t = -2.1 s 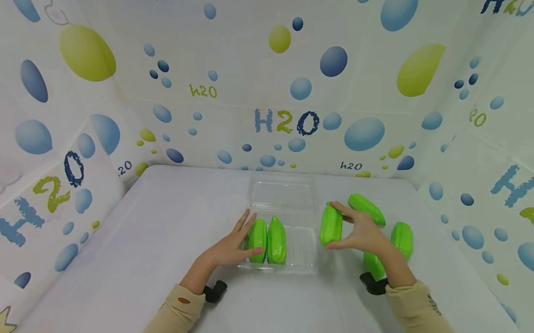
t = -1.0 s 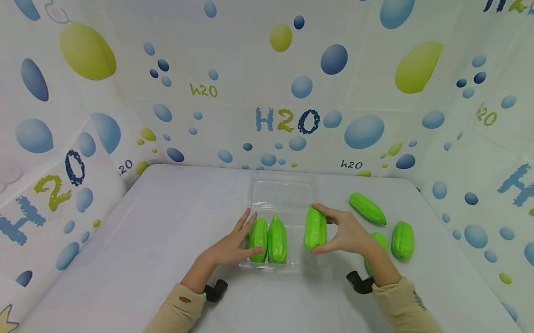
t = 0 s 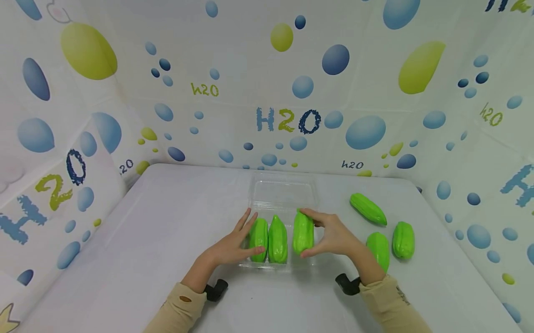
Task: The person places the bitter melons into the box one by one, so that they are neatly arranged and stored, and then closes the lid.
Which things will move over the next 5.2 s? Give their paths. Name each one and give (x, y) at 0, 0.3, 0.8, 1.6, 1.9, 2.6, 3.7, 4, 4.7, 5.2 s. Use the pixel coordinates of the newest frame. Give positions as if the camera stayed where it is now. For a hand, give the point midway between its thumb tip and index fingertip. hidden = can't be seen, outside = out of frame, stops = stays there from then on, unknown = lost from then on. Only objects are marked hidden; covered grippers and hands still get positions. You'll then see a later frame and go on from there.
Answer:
green bitter melon: (303, 233) (299, 235) (297, 239) (295, 244) stops
right hand: (293, 232) (289, 234) (286, 238) (284, 243) (283, 243) (288, 238) (321, 226) (331, 224) (351, 230) (364, 233)

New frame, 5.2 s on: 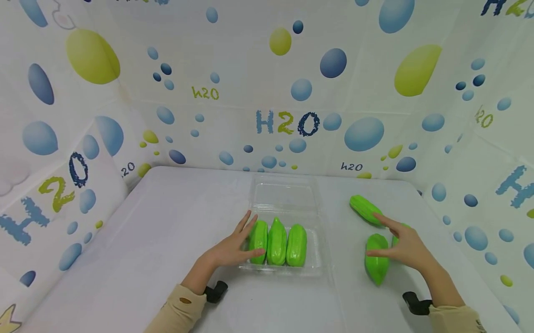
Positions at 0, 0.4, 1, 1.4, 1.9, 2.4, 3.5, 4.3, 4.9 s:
large green bitter melon: (377, 259) (377, 259) (377, 259) (377, 259) (376, 258) (375, 258) (370, 241) (350, 234) (334, 233)
right hand: (364, 233) (368, 237) (367, 244) (366, 250) (364, 253) (364, 251) (361, 236) (342, 229) (326, 227)

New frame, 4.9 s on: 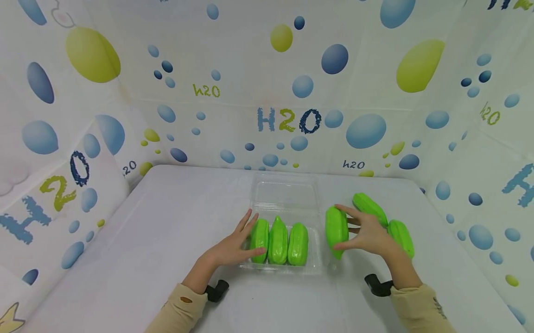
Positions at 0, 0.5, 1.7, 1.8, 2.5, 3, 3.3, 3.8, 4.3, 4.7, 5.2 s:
large green bitter melon: (336, 232) (327, 234) (316, 242) stops
right hand: (328, 226) (318, 227) (303, 239) (303, 240) (304, 234) (315, 227) (327, 223) (346, 219) (363, 219) (378, 220) (385, 223)

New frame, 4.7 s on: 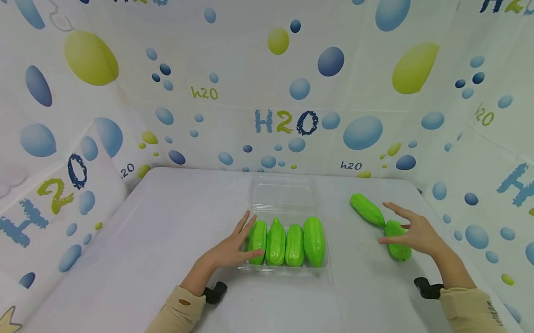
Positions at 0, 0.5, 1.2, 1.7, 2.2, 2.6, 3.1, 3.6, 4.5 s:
short green bitter melon: (398, 240) (398, 240) (398, 240) (398, 240) (397, 240) (397, 238) (396, 229) (383, 219) (355, 216)
right hand: (375, 220) (382, 223) (384, 231) (382, 235) (383, 238) (386, 238) (384, 228) (372, 218) (343, 216)

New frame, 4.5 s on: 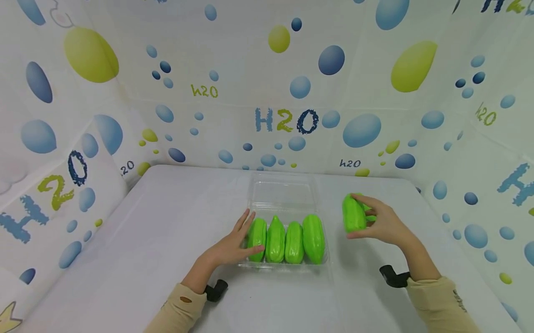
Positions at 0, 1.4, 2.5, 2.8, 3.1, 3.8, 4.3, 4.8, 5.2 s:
short green bitter melon: (354, 215) (298, 224) (271, 232) stops
right hand: (343, 215) (287, 223) (258, 232) (256, 232) (253, 232) (260, 227) (273, 222) (292, 216) (307, 213)

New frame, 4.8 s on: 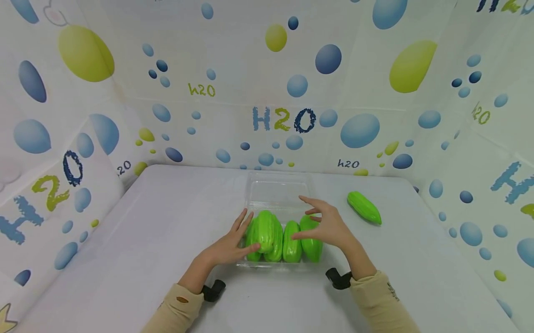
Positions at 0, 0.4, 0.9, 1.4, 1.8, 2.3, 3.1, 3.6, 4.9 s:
right hand: (289, 216) (305, 212) (324, 207) (337, 204) (345, 202) (353, 198) (355, 203) stops

